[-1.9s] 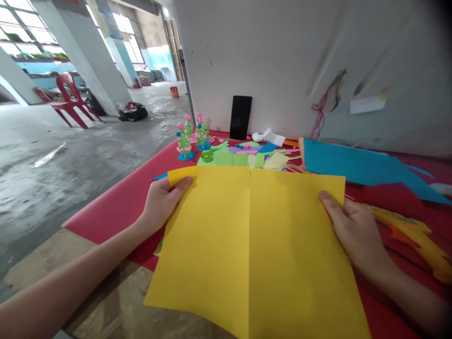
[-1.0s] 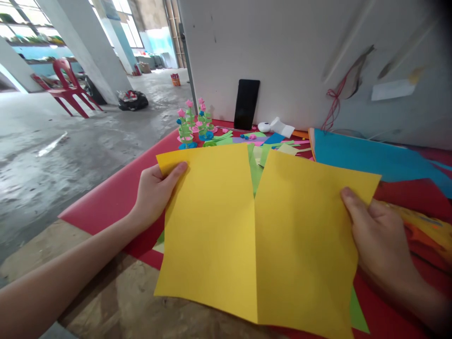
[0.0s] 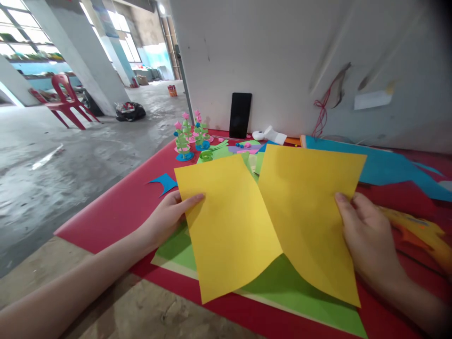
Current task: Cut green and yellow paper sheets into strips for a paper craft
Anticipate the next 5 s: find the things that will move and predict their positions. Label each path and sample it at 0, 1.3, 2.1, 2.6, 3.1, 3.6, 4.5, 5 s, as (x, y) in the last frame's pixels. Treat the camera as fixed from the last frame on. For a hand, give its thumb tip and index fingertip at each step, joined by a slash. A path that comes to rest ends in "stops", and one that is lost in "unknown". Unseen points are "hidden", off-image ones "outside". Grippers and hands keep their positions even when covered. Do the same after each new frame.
yellow paper half-sheet: (226, 224) (210, 201) (203, 186) (196, 177) (151, 151) (163, 162) (225, 203) (256, 226)
yellow paper half-sheet: (314, 217) (301, 221) (309, 211) (316, 202) (298, 210) (237, 200) (196, 197) (196, 197)
left hand: (203, 194)/(209, 190) (189, 185)/(189, 192) (182, 180)/(182, 188) (172, 173)/(174, 181) (141, 156)/(151, 163) (157, 168)/(164, 168) (229, 184)/(242, 180) (276, 205)/(283, 201)
right hand: (337, 196)/(329, 200) (321, 199)/(314, 196) (333, 198)/(328, 193) (345, 195)/(339, 188) (324, 194)/(316, 188) (260, 173)/(259, 173) (245, 253)/(237, 198) (304, 177)/(291, 163)

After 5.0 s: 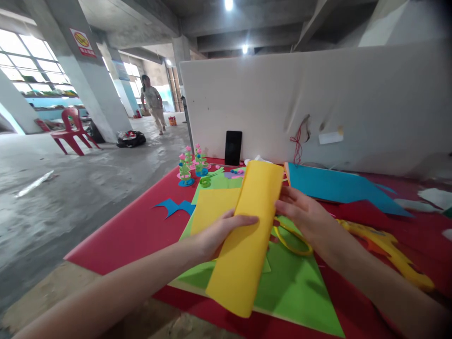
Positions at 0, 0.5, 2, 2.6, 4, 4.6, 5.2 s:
yellow paper half-sheet: (247, 235) (262, 239) (274, 251) (274, 253) (275, 252) (269, 246) (265, 236)
left hand: (259, 218)/(267, 217) (264, 196)/(268, 199) (291, 210)/(296, 187) (285, 208)/(305, 192) (288, 209)/(289, 189) (278, 201)/(256, 224) (266, 186)/(258, 208)
right hand: (273, 199)/(268, 189) (282, 204)/(278, 187) (283, 223)/(278, 196) (277, 225)/(271, 210) (278, 223)/(272, 205) (283, 214)/(280, 190) (292, 201)/(304, 194)

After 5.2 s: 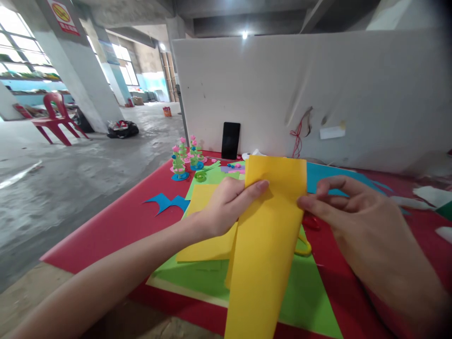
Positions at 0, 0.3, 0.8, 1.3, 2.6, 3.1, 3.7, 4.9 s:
yellow paper half-sheet: (267, 240) (266, 241) (268, 244) (265, 244) (269, 244) (271, 251) (267, 248) (253, 284)
left hand: (269, 183)/(258, 207) (265, 182)/(257, 205) (262, 181)/(260, 201) (261, 178)/(251, 205) (266, 186)/(264, 206) (268, 189)/(261, 213) (267, 188)/(266, 202) (233, 213)/(224, 228)
right hand: (300, 201)/(313, 193) (295, 199)/(286, 201) (293, 204)/(285, 189) (293, 208)/(290, 174) (305, 192)/(295, 189) (299, 197)/(302, 165) (307, 191)/(288, 195) (234, 227)/(234, 246)

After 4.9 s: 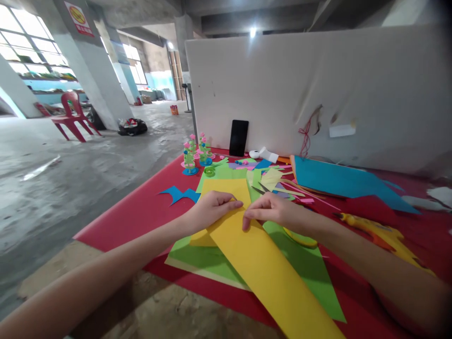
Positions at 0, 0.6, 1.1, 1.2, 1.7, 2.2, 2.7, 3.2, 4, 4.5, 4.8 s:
yellow paper half-sheet: (263, 264) (254, 243) (243, 228) (243, 228) (265, 238) (261, 246) (268, 247) (265, 240) (262, 256) (256, 243) (273, 226)
left hand: (244, 203)/(235, 216) (220, 188)/(215, 199) (213, 185)/(208, 195) (218, 191)/(213, 200) (218, 194)/(220, 187) (246, 222)/(249, 225) (254, 226)/(254, 229) (233, 213)/(232, 216) (253, 240)/(259, 236) (245, 232)/(250, 232) (213, 195)/(217, 194)
right hand: (246, 214)/(245, 232) (296, 245)/(299, 266) (314, 232)/(315, 253) (297, 216)/(288, 217) (259, 217)/(263, 225) (258, 228)/(260, 237) (262, 229)/(265, 240) (270, 226)/(273, 234) (262, 236)/(261, 248) (266, 236)/(275, 254) (279, 214)/(274, 218)

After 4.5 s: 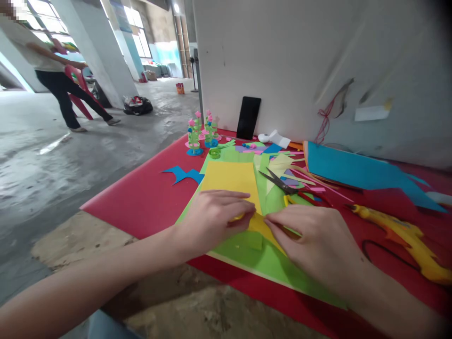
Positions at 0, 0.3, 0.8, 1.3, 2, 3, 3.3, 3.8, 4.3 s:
yellow paper half-sheet: (261, 228) (280, 211) (261, 224) (256, 205) (261, 222) (276, 208) (259, 201) (266, 221) (263, 205)
left hand: (249, 216)/(255, 216) (217, 176)/(221, 175) (259, 226)/(262, 221) (234, 193)/(237, 194) (258, 224)/(262, 220) (211, 164)/(215, 162) (241, 204)/(237, 203) (251, 222)/(252, 219) (238, 200)/(243, 199)
right hand: (273, 221)/(280, 240) (289, 199)/(283, 204) (269, 220)/(274, 237) (282, 212)/(275, 217) (271, 220)/(275, 237) (286, 201)/(279, 203) (281, 196)/(272, 195) (265, 214)/(260, 215) (285, 193)/(282, 193)

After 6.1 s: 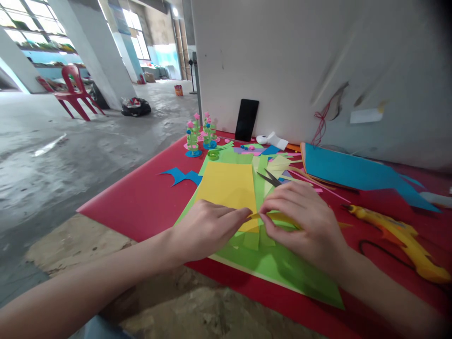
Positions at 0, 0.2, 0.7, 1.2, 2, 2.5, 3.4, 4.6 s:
yellow paper half-sheet: (257, 218) (260, 200) (253, 187) (259, 221) (254, 188) (243, 193) (241, 203) (234, 215)
left hand: (241, 220)/(249, 216) (234, 206)/(239, 200) (228, 192)/(230, 189) (243, 222)/(250, 215) (227, 190)/(230, 188) (225, 186)/(232, 178) (237, 223)/(238, 201) (256, 233)/(260, 196)
right hand: (266, 211)/(264, 214) (281, 190)/(281, 192) (328, 161)/(327, 165) (263, 217)/(258, 217) (315, 170)/(317, 172) (296, 169)/(291, 164) (267, 209)/(261, 202) (267, 199)/(255, 183)

